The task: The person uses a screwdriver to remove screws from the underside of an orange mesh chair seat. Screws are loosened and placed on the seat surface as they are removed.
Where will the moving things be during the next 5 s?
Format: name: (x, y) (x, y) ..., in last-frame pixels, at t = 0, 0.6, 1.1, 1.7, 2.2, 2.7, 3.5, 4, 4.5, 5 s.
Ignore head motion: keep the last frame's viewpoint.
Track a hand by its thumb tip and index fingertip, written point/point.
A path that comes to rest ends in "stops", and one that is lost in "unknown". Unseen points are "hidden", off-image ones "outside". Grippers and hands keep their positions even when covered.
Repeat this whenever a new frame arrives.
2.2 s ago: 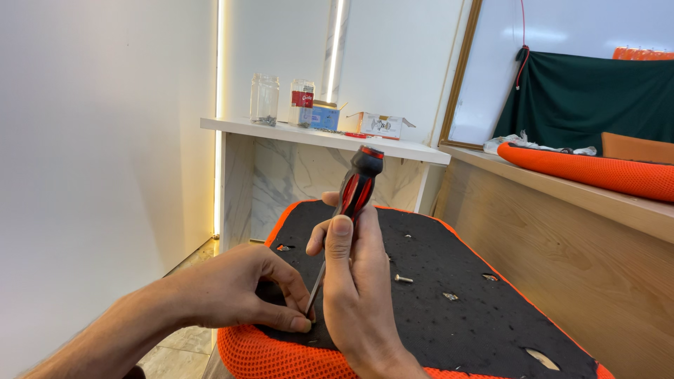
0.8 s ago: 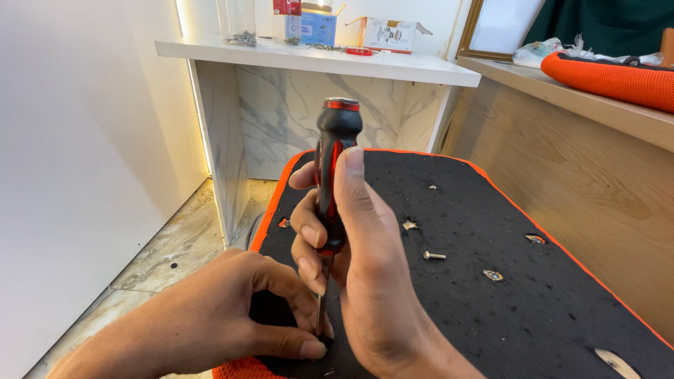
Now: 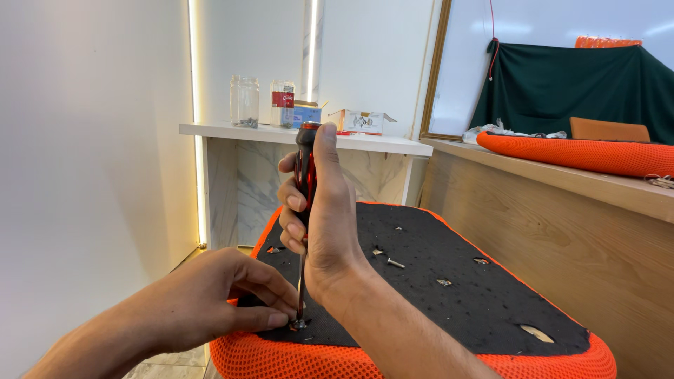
red and black screwdriver: (304, 198) (321, 192) (319, 198) (313, 198) (319, 200) (312, 201) (310, 191) (315, 178) (312, 194) (294, 189)
left hand: (283, 323)/(298, 309) (291, 326)/(300, 310) (294, 323)/(297, 312) (309, 325)/(302, 311) (301, 325)/(297, 313) (306, 329)/(304, 321) (307, 321)/(292, 312) (311, 312)/(307, 306) (310, 322)/(298, 310) (307, 325)/(294, 315)
right hand: (335, 127)/(287, 175) (356, 132)/(301, 179) (353, 137)/(297, 185) (345, 129)/(292, 189) (352, 128)/(297, 190) (348, 133)/(294, 189) (327, 155)/(289, 157) (335, 150)/(295, 155) (340, 155)/(288, 166) (320, 147)/(288, 178)

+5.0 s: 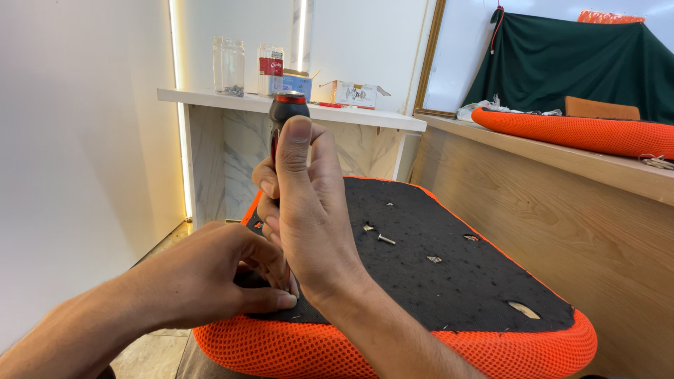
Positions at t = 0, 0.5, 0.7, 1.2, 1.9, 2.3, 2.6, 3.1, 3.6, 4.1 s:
red and black screwdriver: (277, 163) (290, 181) (350, 189) (457, 223) (480, 250) (486, 254) (491, 266) (463, 241) (468, 208) (449, 155)
orange mesh chair seat with black underside: (381, 258) (381, 258) (381, 258) (372, 260) (367, 263) (354, 257) (349, 261) (370, 267) stops
left hand: (294, 307)/(280, 297) (293, 306)/(281, 298) (297, 298)/(281, 248) (297, 289)/(253, 249) (295, 243)/(256, 222) (279, 215)/(264, 203) (304, 223)/(293, 205) (389, 220)/(375, 199) (406, 215)/(398, 205) (405, 213)/(393, 202)
right hand: (304, 116)/(271, 153) (319, 127)/(272, 148) (379, 137)/(349, 150) (438, 212)/(450, 222) (451, 224)/(464, 247) (455, 217)/(462, 243) (461, 225)/(467, 254) (430, 204)/(429, 228) (457, 166)/(446, 184) (451, 128)/(453, 126)

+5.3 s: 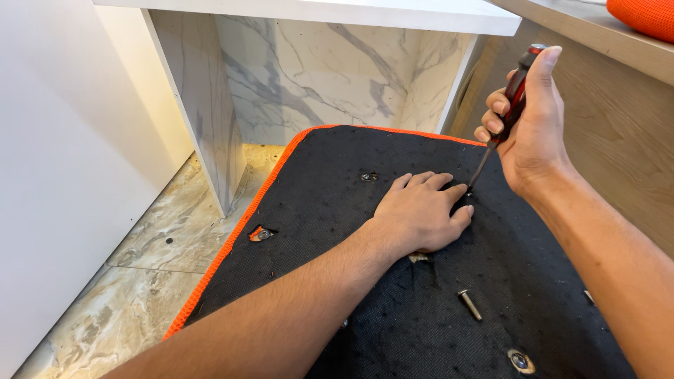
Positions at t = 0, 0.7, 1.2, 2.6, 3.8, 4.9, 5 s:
red and black screwdriver: (509, 114) (492, 112) (498, 116) (508, 121) (500, 118) stops
right hand: (565, 51)/(512, 81) (538, 62)/(484, 88) (537, 77)/(505, 90) (527, 118)/(490, 122) (507, 123)/(495, 131) (500, 123)/(490, 130) (516, 122)/(480, 127)

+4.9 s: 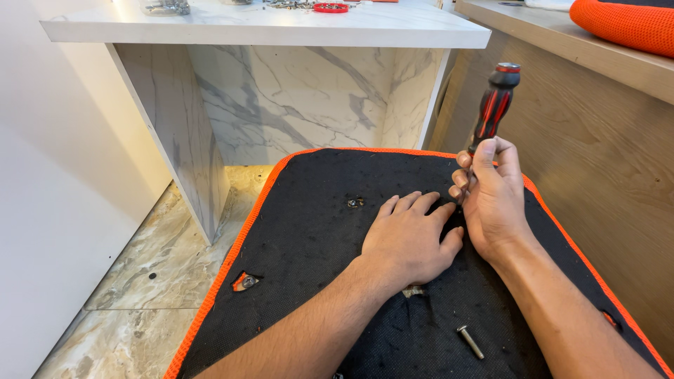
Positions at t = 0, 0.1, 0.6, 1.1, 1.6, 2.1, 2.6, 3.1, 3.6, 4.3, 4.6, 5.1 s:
red and black screwdriver: (483, 132) (488, 134) (485, 134) (503, 134) (505, 136) (513, 140) (502, 136) (499, 136) (494, 138) (511, 140) (518, 141) (510, 138)
right hand: (491, 139)/(481, 145) (507, 138)/(470, 142) (478, 143)/(480, 139) (505, 136)/(484, 140) (521, 138)/(496, 148) (510, 137)/(490, 145) (513, 139)/(492, 142) (506, 139)/(483, 145) (516, 138)/(476, 147) (534, 136)/(492, 137) (528, 133)/(502, 141) (532, 138)/(505, 150)

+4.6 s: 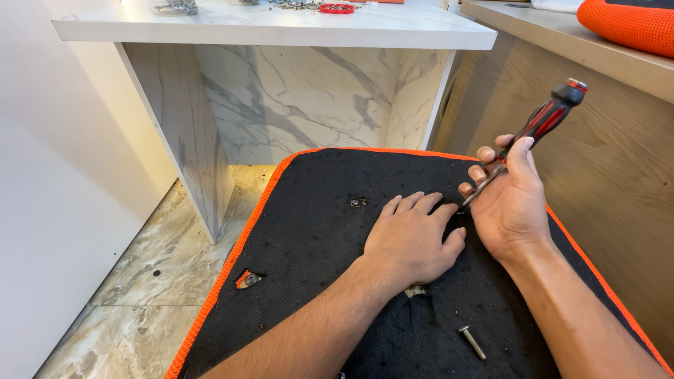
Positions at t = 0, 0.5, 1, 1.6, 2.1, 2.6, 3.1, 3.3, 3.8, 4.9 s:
red and black screwdriver: (521, 141) (513, 138) (520, 142) (508, 139) (509, 138) (512, 138) (509, 139) (506, 134) (515, 130) (496, 133)
left hand: (461, 233)/(448, 203) (459, 233)/(448, 204) (460, 232)/(448, 205) (461, 234)/(449, 202) (461, 233)/(449, 202) (461, 233)/(450, 203) (460, 232)/(449, 203) (460, 230)/(450, 200) (481, 223)/(469, 211) (462, 212)/(451, 205)
right hand: (532, 133)/(505, 141) (535, 138)/(508, 150) (505, 136)/(490, 149) (534, 132)/(488, 137) (540, 135)/(497, 147) (541, 137)/(493, 141) (534, 135)/(490, 145) (522, 139)/(489, 140) (523, 119)/(496, 120) (548, 99)/(491, 113)

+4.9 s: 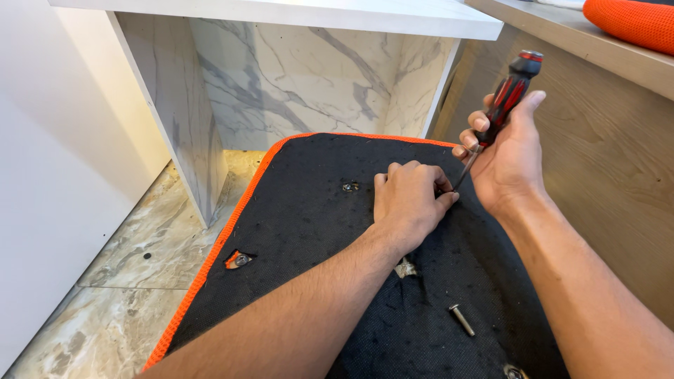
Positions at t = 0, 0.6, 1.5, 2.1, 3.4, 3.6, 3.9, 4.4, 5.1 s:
right hand: (547, 88)/(489, 102) (541, 89)/(483, 103) (548, 91)/(489, 107) (544, 95)/(487, 111) (536, 98)/(499, 113) (554, 94)/(492, 109) (553, 93)/(490, 109) (540, 95)/(496, 113) (549, 94)/(489, 111)

